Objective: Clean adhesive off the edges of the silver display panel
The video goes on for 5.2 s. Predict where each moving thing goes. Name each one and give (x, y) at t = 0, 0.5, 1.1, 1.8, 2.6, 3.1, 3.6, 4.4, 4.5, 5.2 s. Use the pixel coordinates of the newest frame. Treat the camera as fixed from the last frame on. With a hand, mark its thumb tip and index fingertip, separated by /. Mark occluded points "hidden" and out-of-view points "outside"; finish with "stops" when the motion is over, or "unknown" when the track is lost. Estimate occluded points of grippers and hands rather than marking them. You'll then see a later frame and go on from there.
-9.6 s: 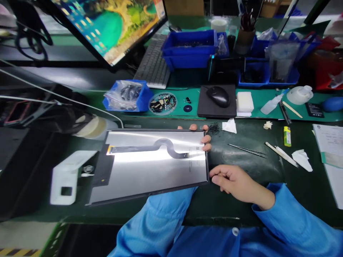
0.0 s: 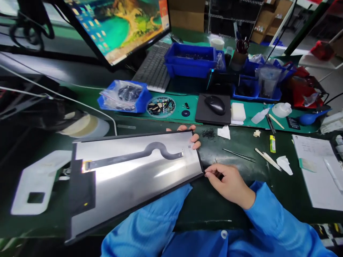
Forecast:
silver display panel: (144, 178) (139, 186) (139, 181) (137, 181) (132, 189) (132, 194) (133, 191) hidden hidden hidden

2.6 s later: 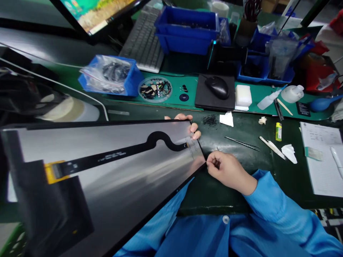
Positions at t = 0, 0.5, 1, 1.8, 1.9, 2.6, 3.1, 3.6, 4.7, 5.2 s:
silver display panel: (129, 178) (128, 184) (128, 181) hidden hidden hidden (127, 182) (131, 183) (128, 176) (127, 170)

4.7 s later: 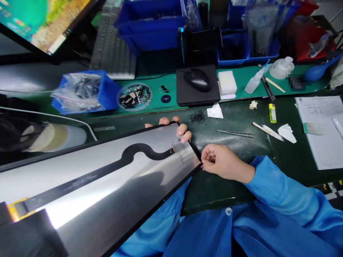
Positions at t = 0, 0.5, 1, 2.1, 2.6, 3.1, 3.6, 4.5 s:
silver display panel: (115, 191) (114, 185) (115, 186) (115, 190) (120, 185) (123, 181) (134, 163) (128, 162)
metal tweezers: (236, 133) (236, 133) (236, 133) (236, 133) (236, 133) (236, 133) (230, 132) (220, 146)
left hand: (140, 124)/(162, 122) (139, 122)/(162, 123) (140, 122)/(164, 123) (146, 121)/(165, 124) (149, 122)/(165, 125) (146, 124)/(166, 122) (151, 117)/(168, 120) (144, 117)/(160, 118)
right hand: (204, 164)/(203, 162) (201, 166)/(200, 161) (203, 161)/(200, 160) (208, 163)/(205, 165) (209, 162)/(206, 164) (208, 158)/(208, 161) (232, 133)/(234, 135) (214, 152)/(209, 151)

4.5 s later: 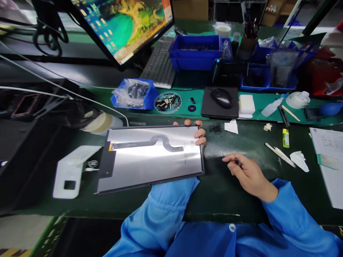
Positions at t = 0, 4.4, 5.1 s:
silver display panel: (154, 156) (158, 157) (166, 156)
metal tweezers: (235, 158) (220, 174) (218, 177)
left hand: (174, 121)/(187, 124) (182, 126)/(195, 128) (191, 127)/(202, 128)
right hand: (229, 163)/(223, 162) (219, 175)/(213, 174) (217, 179)/(211, 182)

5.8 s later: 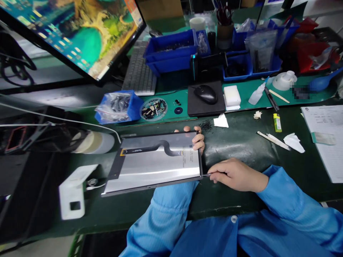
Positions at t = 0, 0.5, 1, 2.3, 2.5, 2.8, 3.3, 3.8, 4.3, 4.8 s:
silver display panel: (158, 162) (156, 162) (153, 162) stops
right hand: (209, 178)/(207, 179) (211, 179)/(208, 177) (211, 177)/(208, 177) (212, 173)/(209, 176) (213, 177)/(209, 174) (212, 175)/(209, 174) stops

